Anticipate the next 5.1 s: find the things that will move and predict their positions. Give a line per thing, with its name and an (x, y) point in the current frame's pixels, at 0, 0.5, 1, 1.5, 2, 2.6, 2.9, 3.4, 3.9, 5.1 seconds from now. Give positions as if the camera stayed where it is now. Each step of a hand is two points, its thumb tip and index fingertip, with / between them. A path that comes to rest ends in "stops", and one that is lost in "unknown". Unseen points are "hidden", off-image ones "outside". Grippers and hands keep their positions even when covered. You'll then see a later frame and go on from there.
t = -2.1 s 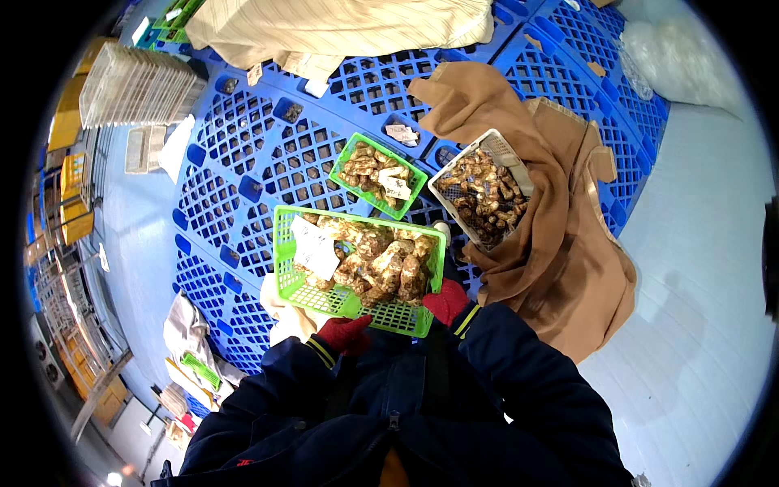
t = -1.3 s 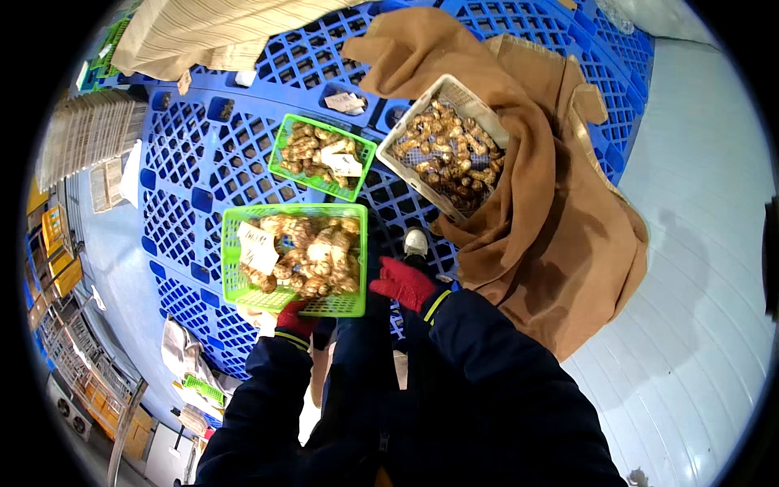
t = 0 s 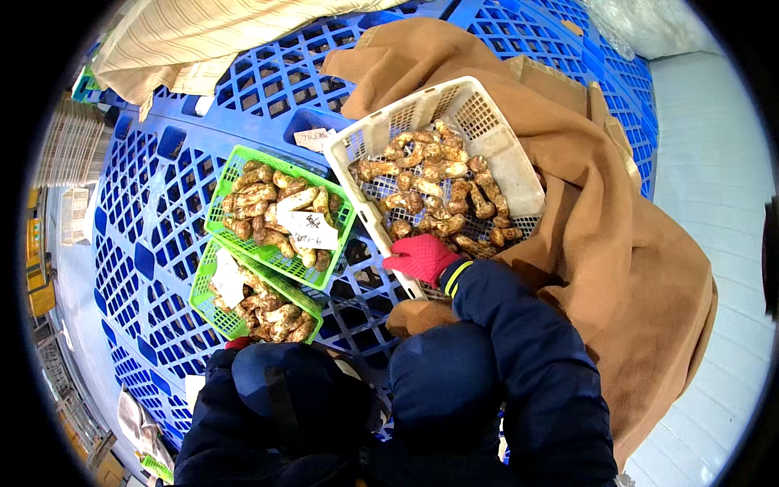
green plastic basket of mushrooms: (256, 304) (241, 290) stops
matsutake mushroom with small brown cap: hidden hidden (442, 187) (392, 221) (385, 217) (401, 197) (390, 203) (384, 214) (340, 196) (311, 217)
matsutake mushroom with long curved stem: hidden hidden hidden hidden hidden hidden hidden hidden (423, 168) (338, 195)
left hand: (254, 345)/(245, 331) (234, 257)/(228, 238) (376, 231)/(380, 218) (359, 206)/(373, 197) (336, 198)/(367, 201) (405, 213)/(388, 192) (399, 221)/(380, 217) (397, 229)/(389, 211) (354, 215)/(353, 191) (331, 219)/(346, 191)
right hand: (387, 264)/(397, 259) (463, 179)/(469, 158) (454, 186)/(445, 183) (412, 213)/(387, 235) (401, 239)/(393, 232) (426, 209)/(413, 219) (466, 191)/(467, 189) (451, 163)/(449, 150) (431, 189)/(411, 173) (361, 239)/(365, 173)

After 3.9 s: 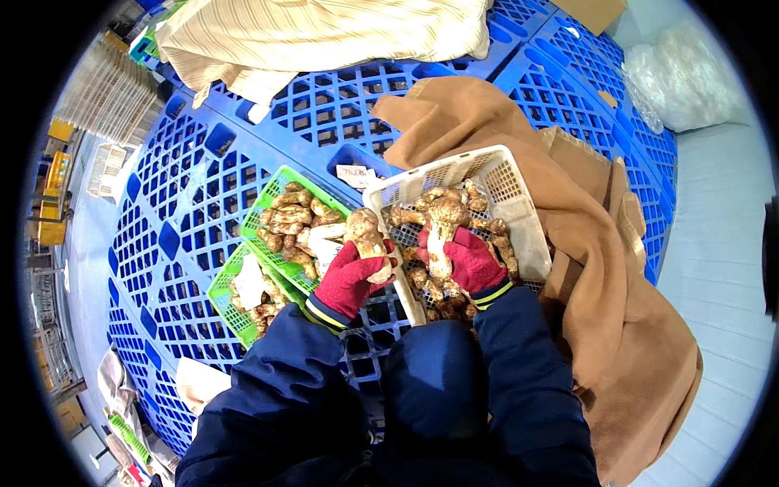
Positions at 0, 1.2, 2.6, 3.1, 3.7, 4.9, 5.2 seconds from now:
matsutake mushroom with small brown cap: (369, 241) (342, 254) (364, 257) (334, 255) (337, 255) (354, 261) (353, 262)
matsutake mushroom with long curved stem: (443, 229) (368, 242) (402, 236) (365, 252) (366, 249) (383, 254) (385, 255)
left hand: (377, 260)/(380, 238) (359, 261)/(374, 238) (389, 278)/(397, 242) (356, 262)/(373, 252) (358, 260)/(372, 251) (376, 270)/(388, 257) (376, 270)/(389, 256)
right hand: (446, 249)/(432, 231) (381, 282)/(393, 230) (432, 256)/(429, 238) (491, 241)/(486, 229) (486, 282)/(490, 260) (463, 253)/(443, 253) (474, 252)/(444, 250)

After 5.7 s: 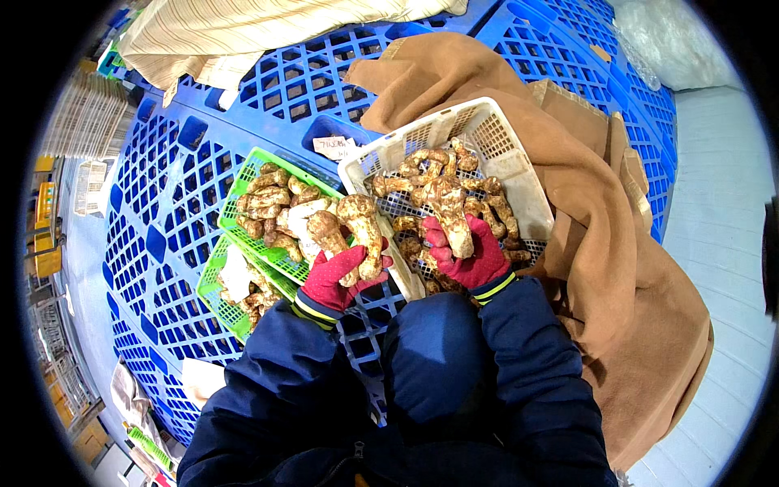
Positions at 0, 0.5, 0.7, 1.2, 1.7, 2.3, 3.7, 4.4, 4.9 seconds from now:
white plastic basket of mushrooms: (446, 201) (446, 201) (446, 201) (446, 201) (446, 201) (446, 201) (441, 222) (431, 214) (436, 215)
matsutake mushroom with small brown cap: (331, 244) (332, 244) (332, 245) (329, 237) (327, 229) (276, 233) (266, 230) stops
matsutake mushroom with long curved stem: (365, 233) (366, 235) (366, 236) (335, 258) (321, 237) (243, 260) (279, 240) (287, 241) (290, 241)
matsutake mushroom with round brown cap: (450, 213) (453, 214) (453, 215) (435, 221) (371, 188) (250, 247) (275, 227) (284, 229) (292, 229)
right hand: (474, 215)/(426, 223) (478, 216)/(427, 227) (479, 216)/(431, 232) (462, 215)/(421, 223) (385, 205)/(397, 175) (303, 268)/(283, 231) (475, 370)/(481, 367) (435, 347)/(433, 340) (445, 254)/(455, 234)

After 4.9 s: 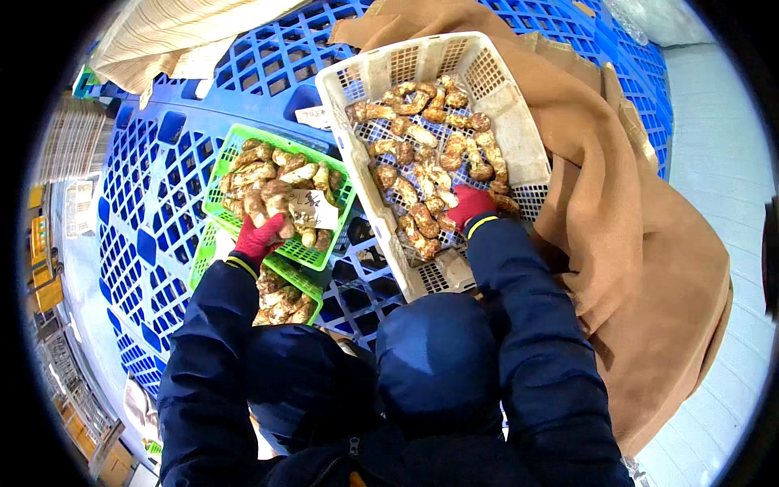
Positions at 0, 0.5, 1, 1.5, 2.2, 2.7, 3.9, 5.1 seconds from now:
matsutake mushroom with round brown cap: (280, 195) (315, 222) stops
large matsutake mushroom with thick pale stem: hidden (447, 205) (430, 206) (408, 199) (309, 185) (324, 194) (339, 183) (366, 216)
matsutake mushroom with dark cap and slender stem: hidden hidden hidden hidden hidden hidden (387, 188) (376, 246)
left hand: (279, 216)/(272, 207) (288, 233)/(256, 209) (381, 221)/(396, 227) (394, 220)/(374, 164) (336, 196)/(339, 198) (348, 209)/(350, 211) (369, 208)/(368, 185) (384, 241)/(385, 227)
right hand: (449, 213)/(458, 191) (455, 202)/(445, 185) (435, 208)/(426, 177) (432, 224)/(431, 189) (436, 198)/(448, 195) (402, 191)/(411, 178) (401, 220)/(397, 185) (503, 206)/(506, 195)

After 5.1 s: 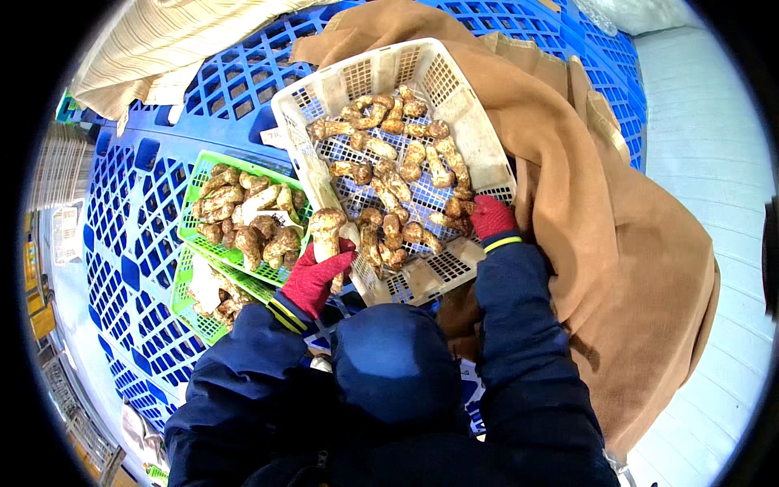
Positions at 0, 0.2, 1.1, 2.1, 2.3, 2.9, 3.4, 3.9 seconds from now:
white plastic basket of mushrooms: (394, 173) (400, 171) (399, 163) (399, 163) (399, 163) (399, 163) (404, 149) (403, 150)
large matsutake mushroom with thick pale stem: (326, 234) (332, 230) (337, 233) (341, 232) (340, 235) (238, 219) (234, 203) (234, 187)
matsutake mushroom with dark cap and slender stem: (340, 262) (342, 258) (354, 252) (373, 236) (371, 235) (283, 205) hidden hidden
small brown matsutake mushroom: (421, 236) (421, 236) (414, 221) hidden hidden hidden hidden hidden
left hand: (346, 257)/(347, 243) (348, 254)/(349, 241) (361, 257)/(360, 245) (371, 255)/(361, 240) (372, 253)/(361, 234) (265, 239)/(255, 223) (255, 222)/(233, 208) (241, 220)/(233, 200)
right hand: (470, 213)/(473, 201) (473, 218)/(480, 195) (416, 215)/(417, 197) (401, 138)/(399, 115) (391, 138)/(397, 124) (350, 206)/(345, 179) (332, 189)/(322, 153) (336, 188)/(333, 150)

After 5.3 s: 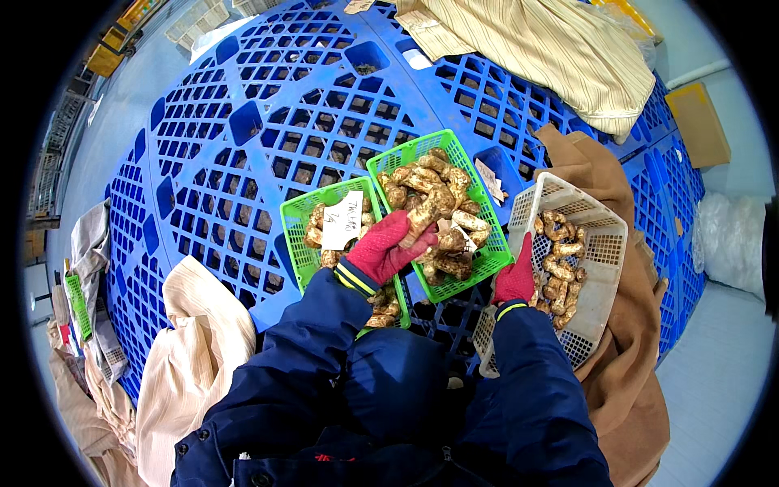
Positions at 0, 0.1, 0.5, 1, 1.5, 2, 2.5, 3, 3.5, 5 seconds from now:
matsutake mushroom with dark cap and slender stem: (425, 215) (434, 217) (419, 238) (439, 244) stops
large mottled matsutake mushroom: hidden hidden hidden (371, 257) (371, 257) (371, 257) (374, 261) (423, 169) stops
left hand: (402, 220)/(416, 205) (414, 229)/(427, 211) (412, 252)/(424, 249) (316, 271)/(315, 267) (354, 237)/(358, 215) (357, 245)/(376, 227) (354, 263)/(372, 238) (404, 187)/(389, 180) (420, 224)/(416, 212) (375, 208)/(366, 202)

